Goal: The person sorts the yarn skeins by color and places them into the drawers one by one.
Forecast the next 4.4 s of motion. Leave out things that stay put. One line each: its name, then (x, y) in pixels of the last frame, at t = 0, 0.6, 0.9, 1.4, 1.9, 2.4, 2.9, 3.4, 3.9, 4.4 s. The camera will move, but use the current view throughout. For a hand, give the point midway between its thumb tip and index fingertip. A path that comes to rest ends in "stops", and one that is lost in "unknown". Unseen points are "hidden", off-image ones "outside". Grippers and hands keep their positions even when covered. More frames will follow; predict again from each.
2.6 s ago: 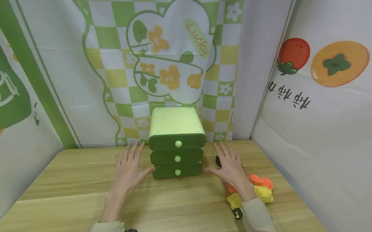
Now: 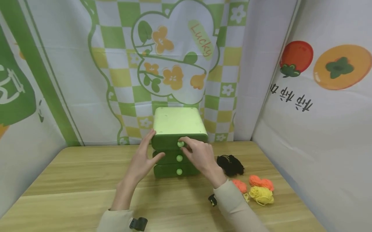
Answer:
dark green drawer with round knob: (180, 142) (180, 143) (180, 143) (180, 145) (180, 148) (181, 150) stops
right hand: (175, 144) (175, 144) (175, 144) (176, 147) (176, 151) (177, 154) (177, 155) (183, 153) (198, 145) (211, 140)

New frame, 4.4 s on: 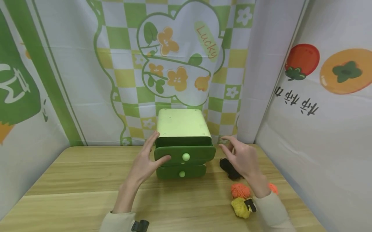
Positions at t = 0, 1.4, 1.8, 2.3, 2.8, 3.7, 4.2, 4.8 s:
right hand: (215, 143) (219, 154) (221, 159) (223, 166) (224, 169) (229, 171) (230, 168) (230, 164)

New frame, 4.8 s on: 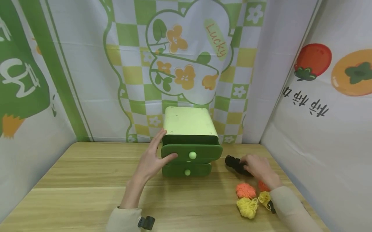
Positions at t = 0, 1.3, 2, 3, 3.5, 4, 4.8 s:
thick black yarn skein: (238, 165) (229, 135) (220, 125) (192, 131) (185, 137) hidden hidden
right hand: (235, 164) (231, 138) (223, 129) (198, 131) (192, 134) (189, 137) (200, 137)

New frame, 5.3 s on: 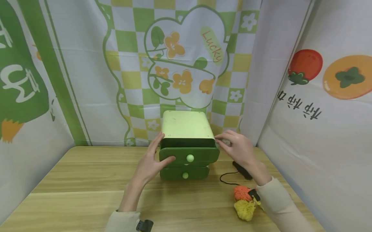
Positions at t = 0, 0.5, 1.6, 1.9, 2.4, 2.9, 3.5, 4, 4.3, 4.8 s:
right hand: (210, 140) (221, 142) (230, 155) (230, 158) (232, 163) (234, 166) (233, 168) (234, 168) (235, 166) (235, 160)

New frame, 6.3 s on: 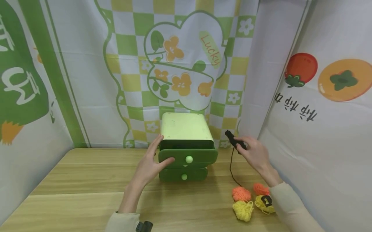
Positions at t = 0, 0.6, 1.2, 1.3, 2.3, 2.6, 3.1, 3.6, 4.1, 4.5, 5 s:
thin black yarn skein with loose strand: (236, 142) (235, 130) (228, 117) (225, 113) (221, 71) (221, 68) (220, 65) (205, 94) (196, 116) (194, 129) (193, 138)
right hand: (230, 141) (228, 130) (222, 117) (220, 114) (216, 71) (216, 68) (214, 66) (199, 96) (190, 118) (188, 131) (187, 139)

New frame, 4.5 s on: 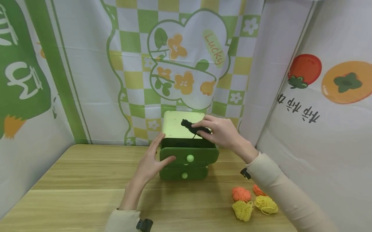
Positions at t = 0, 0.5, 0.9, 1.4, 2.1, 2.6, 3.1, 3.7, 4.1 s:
thin black yarn skein with loose strand: (196, 128) (195, 137) (196, 142) (197, 144) hidden hidden hidden hidden hidden
right hand: (190, 130) (189, 138) (190, 143) (191, 144) (195, 143) (197, 140) (198, 141) (199, 141) (196, 148)

